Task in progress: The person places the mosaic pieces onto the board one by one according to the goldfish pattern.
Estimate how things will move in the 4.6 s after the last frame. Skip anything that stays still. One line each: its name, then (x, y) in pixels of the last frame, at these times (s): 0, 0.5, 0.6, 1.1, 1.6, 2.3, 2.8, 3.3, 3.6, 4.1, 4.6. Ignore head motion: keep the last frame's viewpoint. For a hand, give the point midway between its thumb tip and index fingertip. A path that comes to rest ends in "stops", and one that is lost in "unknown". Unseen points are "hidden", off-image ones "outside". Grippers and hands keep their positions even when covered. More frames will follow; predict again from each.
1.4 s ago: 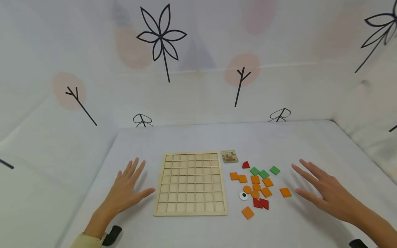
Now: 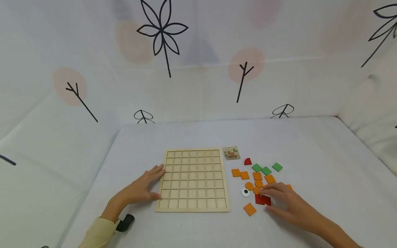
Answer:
orange round tile: (257, 191) (256, 191) (256, 191) (256, 191) (255, 191) (228, 189) (203, 179) (183, 172) (174, 170) (168, 170) (168, 168)
right hand: (268, 203) (262, 195) (261, 195) (259, 193) (258, 195) (234, 192) (207, 183) (186, 175) (177, 172) (172, 170) (175, 170)

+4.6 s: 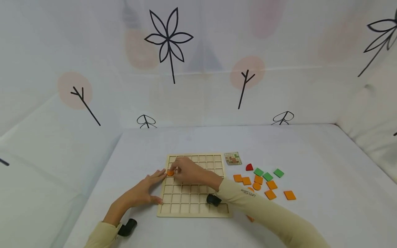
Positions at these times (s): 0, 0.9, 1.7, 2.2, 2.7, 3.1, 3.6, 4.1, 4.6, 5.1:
orange round tile: (251, 189) (251, 189) (251, 189) (250, 192) (247, 191) (233, 193) (218, 193) (203, 192) (189, 194) (175, 192)
right hand: (177, 175) (212, 183) (248, 193) (255, 197) (251, 195) (237, 196) (222, 195) (207, 195) (192, 198) (178, 194)

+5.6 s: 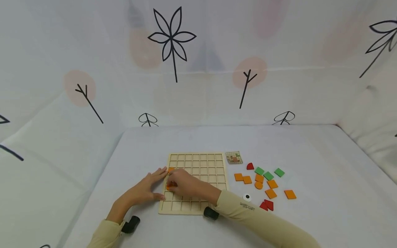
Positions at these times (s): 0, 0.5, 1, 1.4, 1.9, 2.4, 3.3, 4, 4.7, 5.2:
orange round tile: (259, 185) (259, 185) (259, 185) (259, 185) (259, 185) (259, 185) (260, 186) (251, 188) (225, 190) (210, 194)
right hand: (172, 189) (176, 190) (191, 192) (208, 191) (233, 192) (254, 191) (263, 190) (255, 191) (229, 192) (214, 197)

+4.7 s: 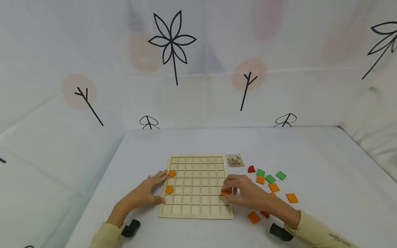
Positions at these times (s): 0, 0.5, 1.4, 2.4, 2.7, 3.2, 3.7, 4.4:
orange round tile: (225, 193) (211, 197) (185, 199) (177, 198) stops
right hand: (229, 196) (214, 200) (188, 201) (186, 205) (197, 204) (218, 197) (236, 182) (252, 170)

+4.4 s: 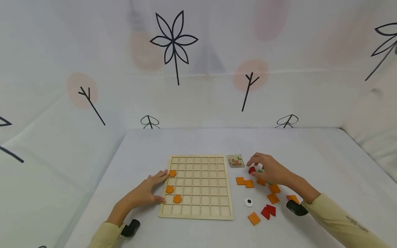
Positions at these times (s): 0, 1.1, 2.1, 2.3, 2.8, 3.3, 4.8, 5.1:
red quarter-circle tile: (252, 170) (250, 169) (226, 173) (220, 174) (205, 175) (191, 172) stops
right hand: (254, 172) (254, 171) (231, 176) (226, 176) (210, 177) (196, 175) (197, 179) (204, 182)

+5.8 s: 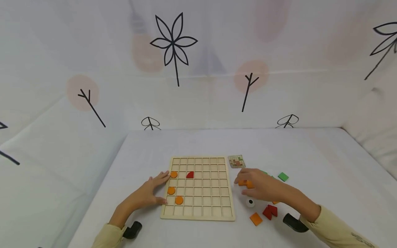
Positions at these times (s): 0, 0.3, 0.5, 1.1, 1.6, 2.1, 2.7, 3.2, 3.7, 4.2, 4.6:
orange square tile: (242, 183) (242, 183) (242, 182) (238, 180) (224, 181) (209, 183) (195, 183) (189, 183) stops
right hand: (244, 190) (251, 189) (249, 186) (242, 183) (229, 184) (214, 185) (200, 185) (194, 187) (195, 187) (206, 189) (221, 193)

